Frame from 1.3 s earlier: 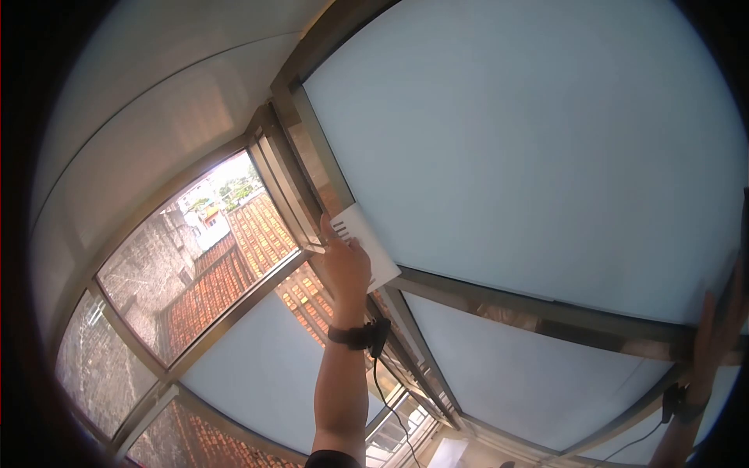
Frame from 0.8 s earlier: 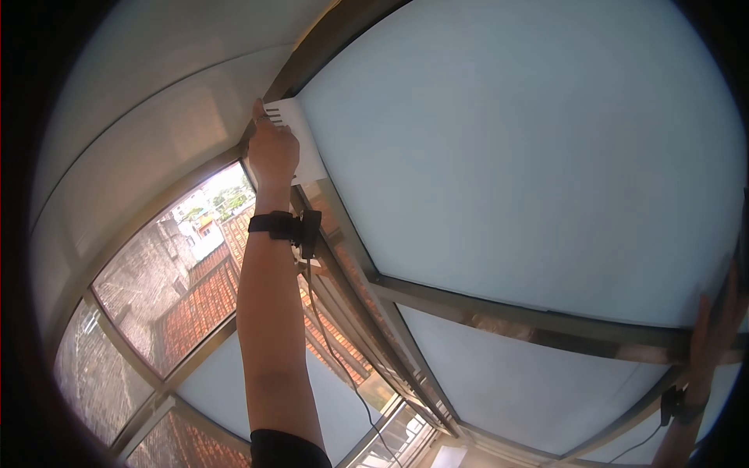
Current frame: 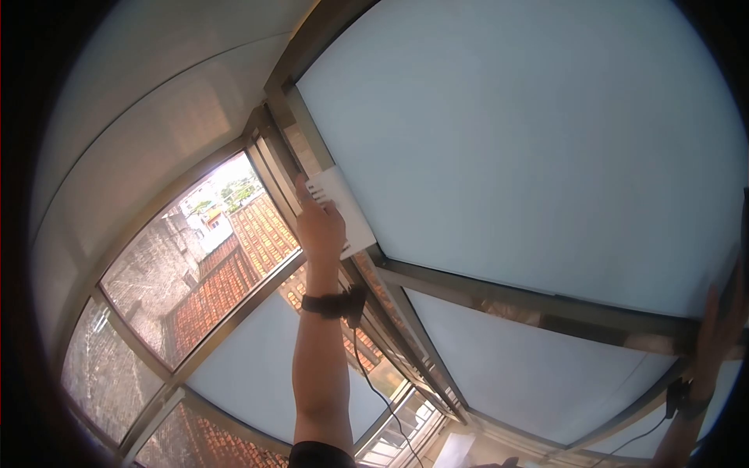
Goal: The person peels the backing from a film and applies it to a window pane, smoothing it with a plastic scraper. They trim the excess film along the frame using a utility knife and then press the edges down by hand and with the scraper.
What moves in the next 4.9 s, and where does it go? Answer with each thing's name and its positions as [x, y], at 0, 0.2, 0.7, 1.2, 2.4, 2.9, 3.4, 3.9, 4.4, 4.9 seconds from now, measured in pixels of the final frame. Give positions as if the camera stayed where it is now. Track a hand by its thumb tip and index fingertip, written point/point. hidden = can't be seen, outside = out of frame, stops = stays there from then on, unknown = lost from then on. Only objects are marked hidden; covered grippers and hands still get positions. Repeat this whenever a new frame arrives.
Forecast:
white plastic scraper: [343, 212] [353, 234] [353, 235] [353, 223] [393, 249] [435, 261] [536, 278] [609, 308] [677, 327] [702, 326]
left hand: [326, 204]/[297, 176] [339, 228]/[309, 199] [349, 240]/[331, 234] [358, 239]/[355, 239] [383, 252]/[386, 248] [417, 261]/[424, 256] [515, 281]/[523, 272] [588, 306]/[604, 299] [652, 319]/[683, 299] [662, 318]/[708, 308]

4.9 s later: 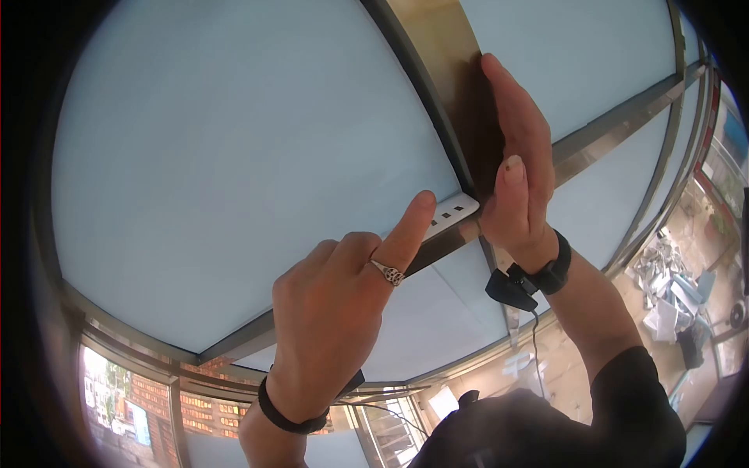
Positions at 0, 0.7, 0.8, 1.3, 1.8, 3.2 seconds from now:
white plastic scraper: [438, 219] [146, 321] [147, 319] [229, 230] [368, 153] hidden
left hand: [362, 260]/[419, 199] [155, 337]/[140, 339] [160, 333]/[146, 334] [261, 256]/[213, 252] [391, 195]/[329, 180] unknown
right hand: [500, 158]/[507, 81] [500, 166]/[503, 75] [496, 163]/[503, 72] [483, 168]/[501, 77] [478, 171]/[496, 82] [482, 175]/[502, 85]

